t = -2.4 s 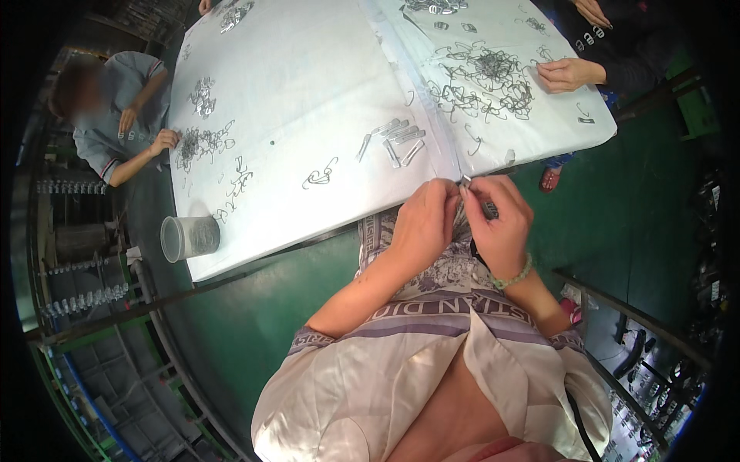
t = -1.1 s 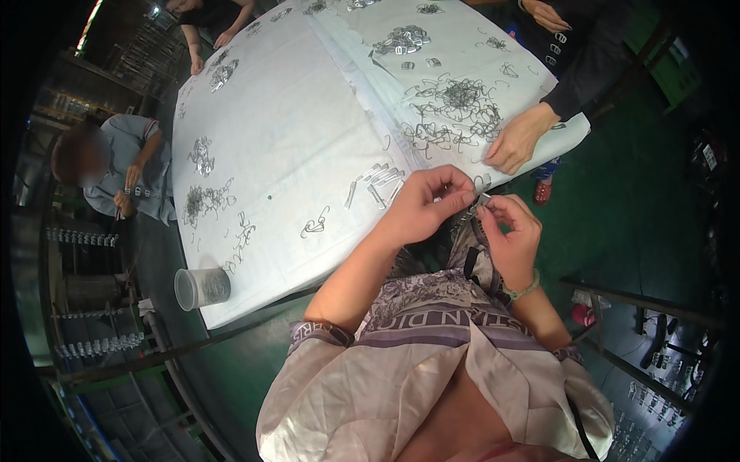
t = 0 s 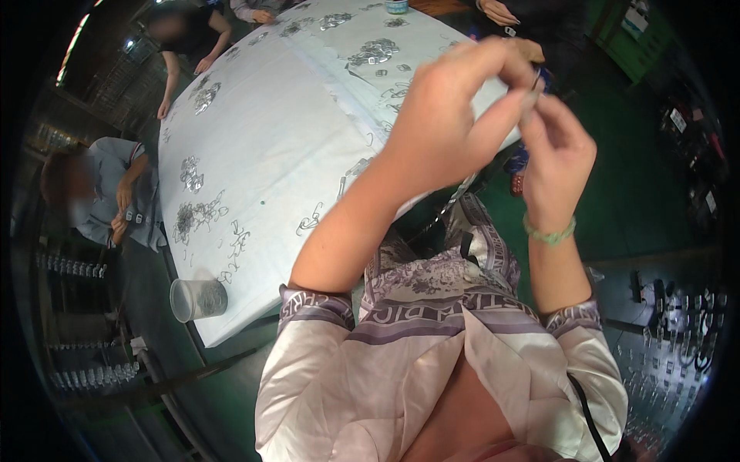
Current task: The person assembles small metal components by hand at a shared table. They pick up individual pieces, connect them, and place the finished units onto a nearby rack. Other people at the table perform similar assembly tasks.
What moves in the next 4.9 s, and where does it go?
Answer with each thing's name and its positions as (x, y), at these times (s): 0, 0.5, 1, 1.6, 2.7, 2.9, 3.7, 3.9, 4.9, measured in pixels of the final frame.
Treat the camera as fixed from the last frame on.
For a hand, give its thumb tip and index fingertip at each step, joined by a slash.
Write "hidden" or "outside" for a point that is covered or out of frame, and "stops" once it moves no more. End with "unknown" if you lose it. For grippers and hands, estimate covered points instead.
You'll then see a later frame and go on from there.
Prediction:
chain of metal strips and hooks: (536, 88) (608, 112) (705, 310) hidden (659, 418) stops
left hand: (524, 97)/(524, 84) (531, 84)/(529, 69) (545, 148)/(544, 141) (557, 167)/(559, 159) (536, 180)/(538, 172) (533, 186)/(535, 179) (520, 203)/(523, 197) (518, 204)/(522, 198) (522, 227)/(524, 222)

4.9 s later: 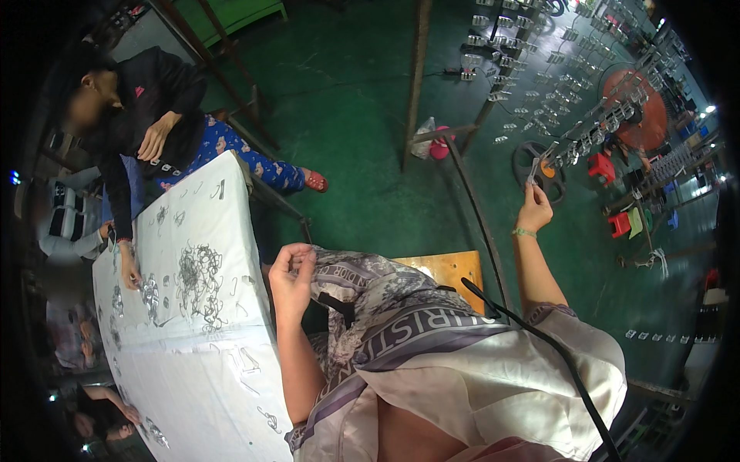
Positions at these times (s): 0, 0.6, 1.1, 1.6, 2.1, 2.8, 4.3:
chain of metal strips and hooks: (533, 170) (309, 273) (269, 318) (257, 314) (263, 263) (243, 305) (239, 360)
left hand: (313, 255)/(309, 250) (312, 281)/(302, 278) (275, 331)/(271, 332) (261, 327)/(254, 325) (249, 303)/(242, 302) (240, 314)/(243, 314) (249, 368)/(250, 370)
right hand: (528, 183)/(531, 185) (314, 274)/(304, 270) (277, 313)/(273, 311) (262, 301)/(260, 307) (266, 267)/(268, 267) (253, 304)/(249, 303) (235, 356)/(234, 353)

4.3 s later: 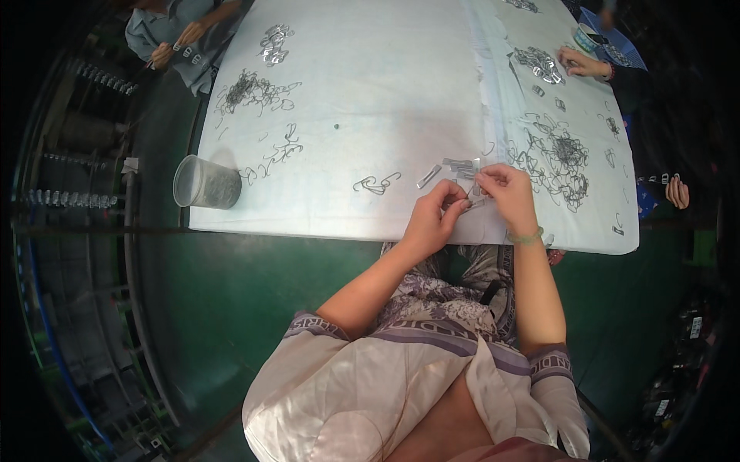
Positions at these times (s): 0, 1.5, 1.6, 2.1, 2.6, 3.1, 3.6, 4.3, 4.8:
chain of metal strips and hooks: (474, 187) (447, 178) (450, 180) (443, 177) (465, 191) (480, 176) (492, 170) (464, 166) (455, 165)
left hand: (465, 203)/(461, 200) (436, 178)/(431, 176) (438, 178)/(434, 177) (433, 174)/(430, 170) (459, 196)/(456, 189) (465, 196)/(465, 189) (397, 176)/(396, 177) (436, 160)/(432, 158) (447, 158)/(444, 153)
right hand: (476, 180)/(478, 177) (457, 185)/(458, 176) (457, 186)/(458, 177) (475, 206)/(474, 197) (482, 172)/(484, 161) (485, 175)/(489, 163) (498, 168)/(505, 156) (470, 174)/(473, 157) (467, 178)/(465, 156)

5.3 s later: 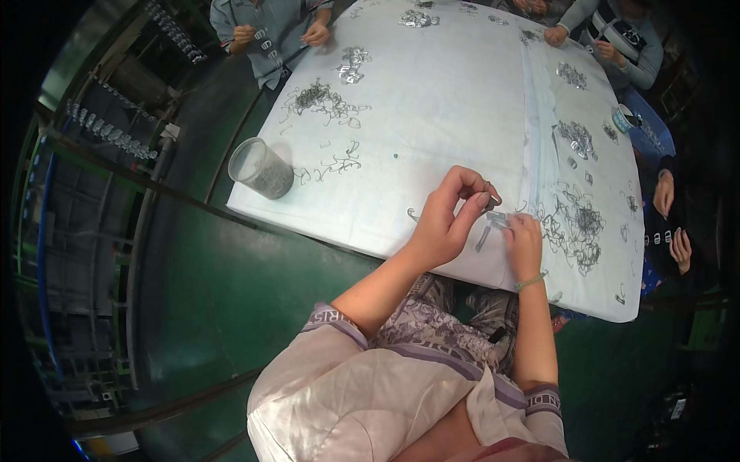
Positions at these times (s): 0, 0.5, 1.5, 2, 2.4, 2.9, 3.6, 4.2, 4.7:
chain of metal strips and hooks: (491, 201) (486, 200) (535, 202) (542, 208) (543, 210) (547, 213) (562, 245) (565, 235) (561, 251)
left hand: (484, 196)/(482, 192) (478, 195)/(476, 191) (521, 213)/(516, 206) (526, 217)/(522, 211) (526, 217)/(517, 213) (519, 224)/(515, 217) (418, 211)/(418, 209) (532, 204)/(533, 201) (563, 208)/(563, 206)
right hand: (508, 230)/(510, 217) (507, 228)/(507, 226) (541, 203)/(542, 194) (549, 205)/(543, 202) (551, 210)/(546, 205) (560, 213)/(558, 203) (598, 239)/(600, 231) (577, 232)/(578, 225) (574, 236)/(579, 229)

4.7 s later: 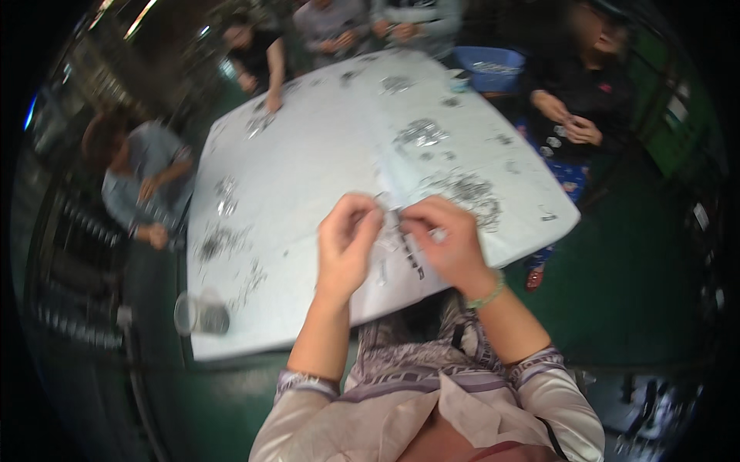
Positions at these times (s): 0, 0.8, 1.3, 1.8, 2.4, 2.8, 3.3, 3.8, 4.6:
chain of metal strips and hooks: (406, 243) (409, 274) (401, 312) (421, 317) (447, 284) (448, 288) (440, 298) (450, 299) (435, 304)
flat metal strip: (381, 232) (381, 232) (381, 232) (402, 243) (444, 266) (442, 278) hidden hidden hidden
bent wire hook: hidden hidden hidden (332, 279) (332, 279) (332, 279) (373, 282) (435, 284) hidden
left hand: (381, 213)/(380, 211) (361, 243)/(357, 236) (390, 306)/(388, 299) (411, 312)/(411, 307) (440, 295)/(436, 289) (435, 303)/(435, 294) (332, 276)/(331, 278) (431, 290)/(430, 288) (429, 313)/(430, 303)
right hand: (410, 223)/(409, 216) (432, 204)/(433, 197) (390, 233)/(390, 228) (401, 231)/(399, 232) (449, 273)/(447, 270) (452, 283)/(451, 279) (449, 298)/(450, 293) (458, 294)/(456, 290) (414, 254)/(414, 246)

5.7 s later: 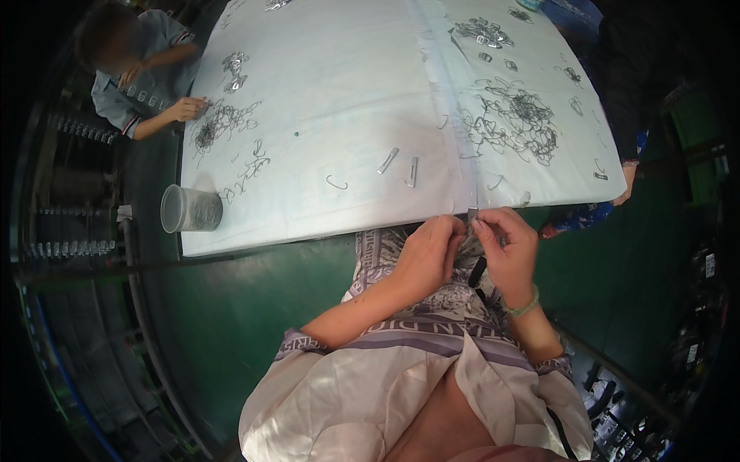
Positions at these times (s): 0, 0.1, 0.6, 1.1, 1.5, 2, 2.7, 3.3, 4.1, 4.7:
chain of metal strips and hooks: (471, 225) (474, 228) (468, 239) (476, 233) (478, 228) (470, 229) (453, 238) (447, 227) (474, 241) (477, 235)
flat metal strip: (413, 172) (413, 172) (413, 172) (413, 172) (413, 172) (413, 172) (414, 166) (455, 195) hidden hidden
bent wire hook: (335, 184) (335, 184) (373, 191) (425, 202) (476, 214) hidden hidden hidden hidden hidden
left hand: (457, 239)/(455, 230) (458, 242)/(456, 233) (352, 187)/(356, 180) (351, 177)/(349, 177) (465, 229)/(464, 227) (459, 231)/(460, 224) (442, 243)/(443, 236) (440, 233)/(439, 226) (399, 179)/(399, 170) (445, 159)/(445, 157)
right hand: (477, 222)/(479, 218) (481, 225)/(484, 223) (485, 239)/(488, 236) (487, 234)/(488, 229) (483, 234)/(484, 228) (476, 233)/(476, 229) (421, 169)/(425, 164) (455, 188)/(457, 179) (486, 242)/(490, 235) (489, 243)/(495, 239)

